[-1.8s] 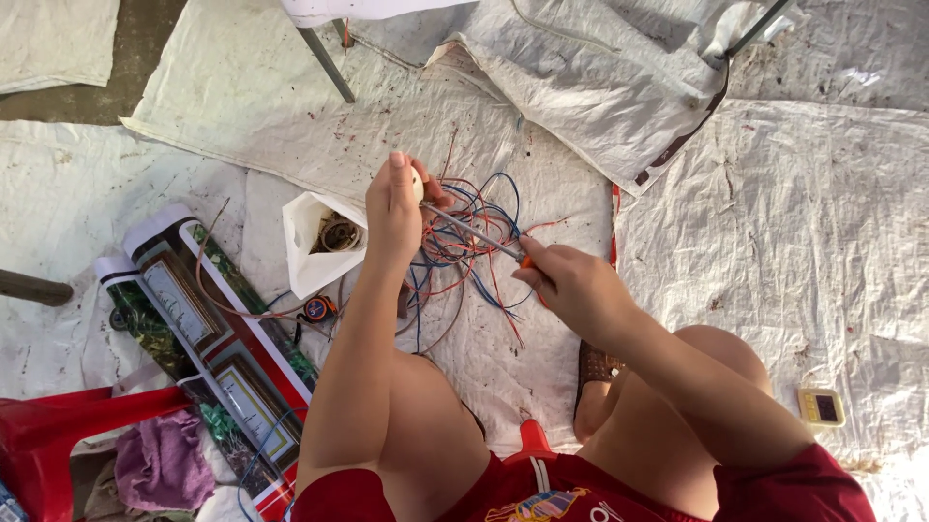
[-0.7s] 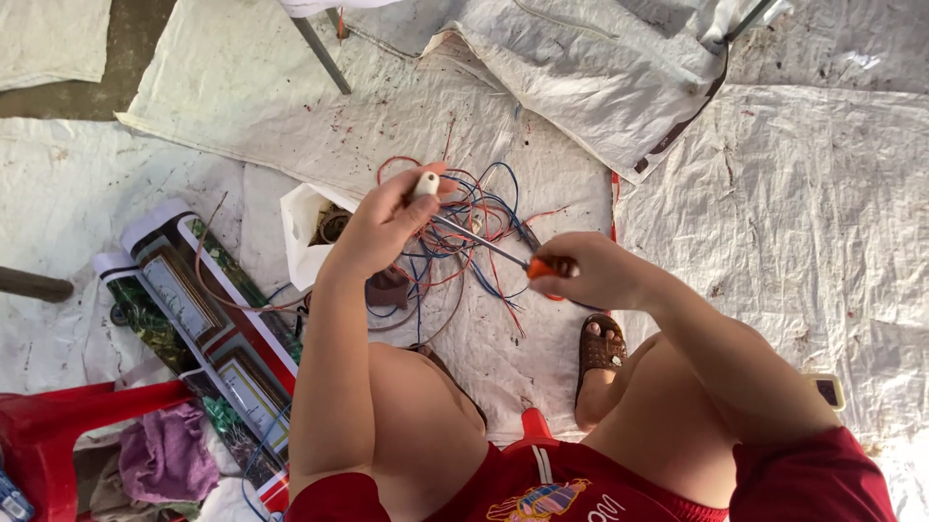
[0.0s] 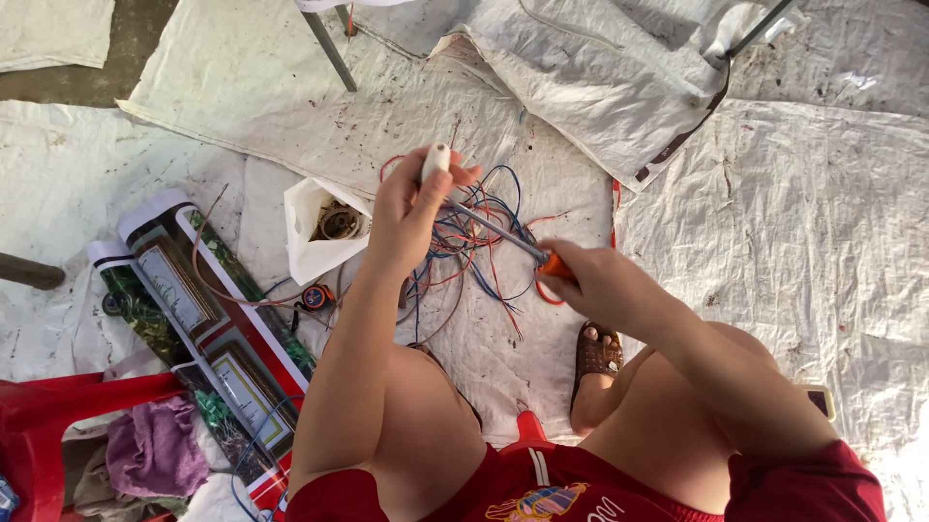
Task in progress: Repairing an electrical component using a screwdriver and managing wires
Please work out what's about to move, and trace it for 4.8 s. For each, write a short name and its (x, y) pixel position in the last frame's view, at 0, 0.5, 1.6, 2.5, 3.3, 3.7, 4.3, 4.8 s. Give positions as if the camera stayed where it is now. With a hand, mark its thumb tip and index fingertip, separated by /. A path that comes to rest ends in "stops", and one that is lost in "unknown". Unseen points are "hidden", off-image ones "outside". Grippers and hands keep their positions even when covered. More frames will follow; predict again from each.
screwdriver with orange and blue handle: (534, 254) (541, 234) (534, 265) (548, 244) (547, 242) (552, 242) stops
left hand: (447, 170)/(461, 163) (437, 165)/(449, 185) (425, 162)/(452, 150) (440, 165)/(452, 165) (449, 161)/(451, 166) (459, 165)/(462, 171) (451, 165)/(458, 171) (441, 165)/(457, 168)
right hand: (546, 284)/(539, 246) (542, 249)/(561, 189) (564, 283)/(543, 256) (563, 258)/(588, 246) (560, 263)/(582, 240) (552, 264)/(571, 220) (582, 250)/(595, 234) (567, 263)/(583, 207)

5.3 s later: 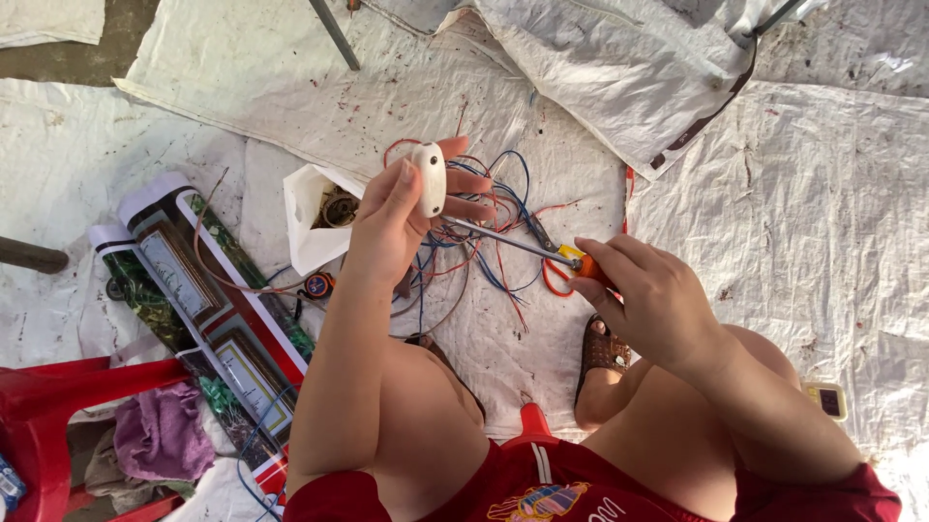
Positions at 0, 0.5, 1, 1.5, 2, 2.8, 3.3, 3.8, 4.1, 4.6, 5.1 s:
small white plastic inline switch: (430, 180) (438, 179) (450, 171) (460, 177) (447, 167) (451, 168) (452, 167) (449, 176) stops
left hand: (408, 161)/(458, 136) (419, 170)/(461, 137) (453, 180)/(470, 141) (469, 188)/(479, 152) (459, 169)/(461, 151) (460, 170)/(471, 161) (454, 165)/(469, 161) (444, 163)/(468, 156) (436, 165)/(468, 146) stops
right hand: (572, 278)/(578, 243) (575, 278)/(583, 246) (574, 278)/(581, 248) (564, 294)/(587, 266) (577, 278)/(583, 241) (576, 262)/(586, 236) (569, 271)/(594, 236) (578, 263)/(592, 256) (576, 267)/(591, 259) stops

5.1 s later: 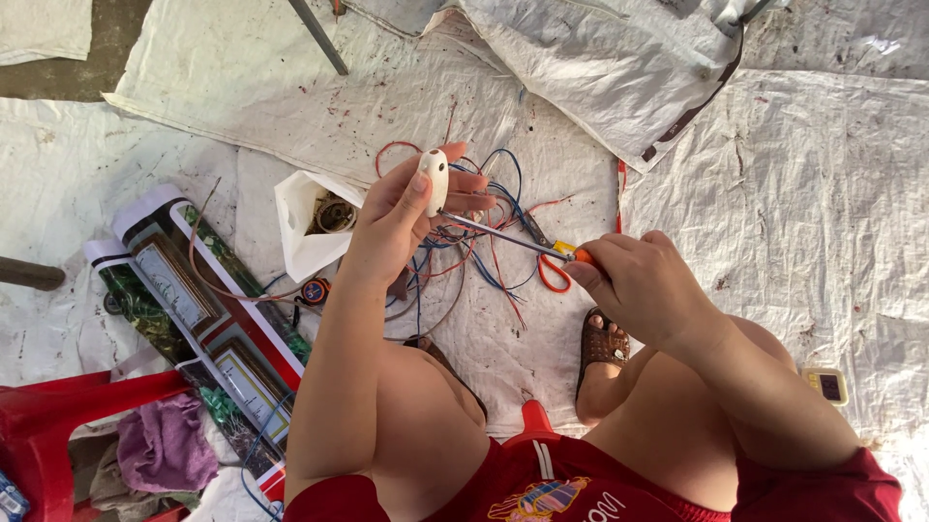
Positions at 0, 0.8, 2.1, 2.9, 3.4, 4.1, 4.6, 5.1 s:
screwdriver with orange and blue handle: (556, 254) (556, 252) (564, 245) (564, 240) (568, 238) (565, 238) (574, 235) (585, 235)
left hand: (422, 172)/(457, 143) (423, 174)/(458, 144) (443, 186)/(465, 151) (443, 175)/(464, 152) (448, 177)/(468, 155) (439, 174)/(460, 150) (413, 158)/(439, 145) (461, 188)/(439, 167)
right hand: (568, 265)/(582, 261) (569, 266)/(583, 260) (564, 265)/(600, 240) (578, 262)/(584, 231) (573, 265)/(589, 209) (600, 252)/(589, 227) (604, 249)/(597, 226) (612, 256)/(607, 227)

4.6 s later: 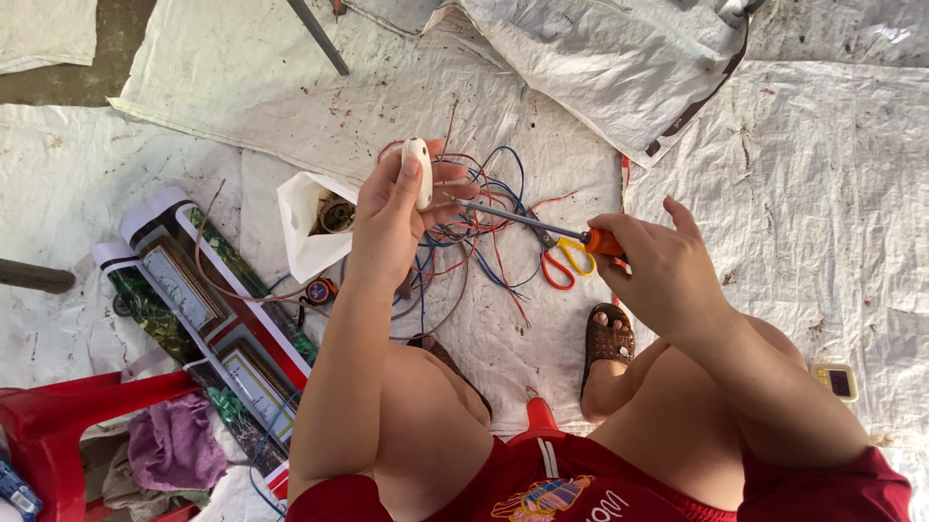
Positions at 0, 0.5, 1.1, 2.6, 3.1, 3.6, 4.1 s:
small white plastic inline switch: (418, 171) (415, 176) (434, 184) (534, 247) (443, 201) stops
screwdriver with orange and blue handle: (572, 233) (583, 233) (609, 213) (597, 196) (585, 248) (583, 244) (585, 252)
left hand: (408, 158)/(434, 144) (458, 187)/(435, 167) (468, 191)/(455, 179) (525, 218)/(535, 262) (424, 184)/(449, 223) (427, 181)/(451, 224) (440, 192)/(452, 231)
right hand: (602, 248)/(595, 224) (610, 255)/(605, 225) (614, 243)/(622, 207) (592, 232)/(602, 189) (588, 266)/(585, 238) (591, 264)/(588, 236) (590, 274)/(591, 233)

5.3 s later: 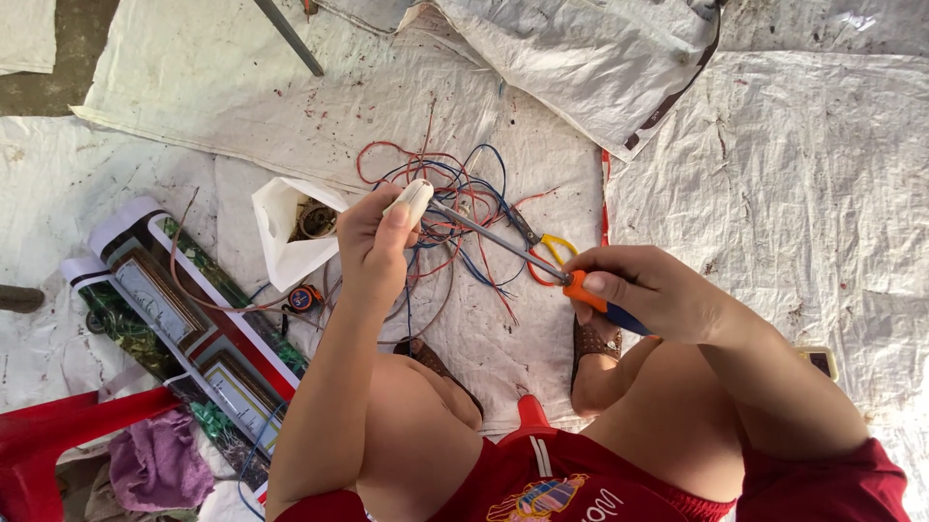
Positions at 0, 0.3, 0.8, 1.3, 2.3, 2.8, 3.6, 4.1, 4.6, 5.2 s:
screwdriver with orange and blue handle: (553, 271) (553, 286) (553, 297) (552, 265) (550, 275) (550, 270) (549, 268) (542, 264) (553, 269) (542, 245)
left hand: (409, 204)/(420, 231) (389, 207)/(407, 238) (385, 208)/(418, 228) (403, 206)/(412, 229) (392, 210)/(410, 234) (398, 206)/(415, 230) (398, 200)/(405, 235) (402, 210)/(405, 235) (399, 218)/(406, 244) (404, 203)/(417, 220)
right hand: (591, 270)/(563, 283) (595, 273)/(572, 304) (615, 309)/(555, 323) (580, 293)/(582, 258) (594, 271)/(565, 300) (579, 326)/(565, 269) (593, 262)/(587, 303) (567, 305)/(569, 291) (599, 263)/(569, 281) (569, 253)/(561, 254)

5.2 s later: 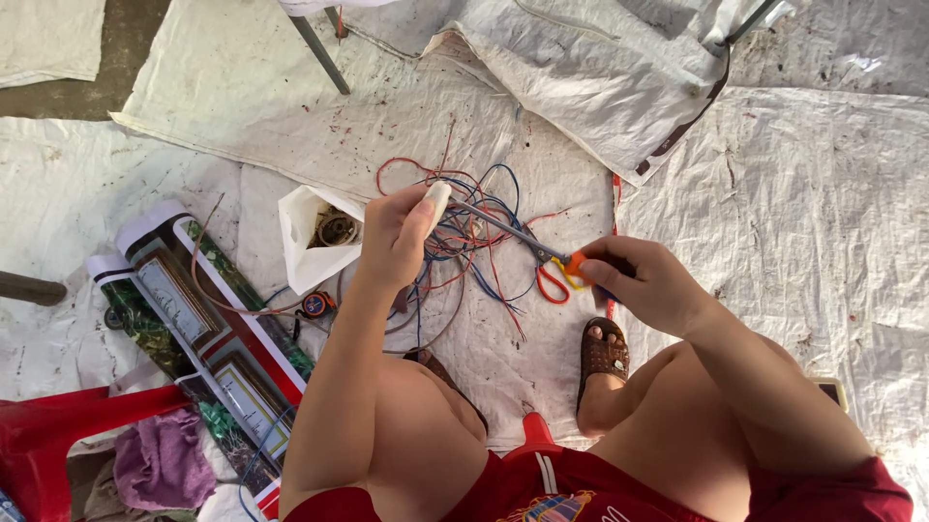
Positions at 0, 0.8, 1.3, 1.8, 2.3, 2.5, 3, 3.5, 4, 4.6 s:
small white plastic inline switch: (436, 204) (439, 215) (435, 210) (413, 205) (424, 188) (422, 189) (414, 201) (411, 196) (406, 196) (403, 197)
screwdriver with orange and blue handle: (555, 255) (559, 263) (562, 276) (550, 251) (565, 226) (562, 223) (562, 239) (559, 233) stops
left hand: (426, 207)/(437, 226) (433, 210)/(437, 238) (427, 199)/(442, 227) (398, 189)/(426, 224) (413, 177)/(433, 199) (412, 177)/(429, 204) (396, 182)/(413, 216) (392, 178)/(420, 208) (388, 178)/(413, 217) (399, 181)/(406, 226)
right hand: (581, 264)/(572, 266) (582, 289)/(580, 278) (593, 261)/(559, 300) (605, 243)/(554, 278) (575, 260)/(579, 218) (583, 262)/(576, 208) (591, 273)/(581, 230) (587, 260)/(575, 222) (587, 257)/(575, 217) (584, 263)/(595, 229)

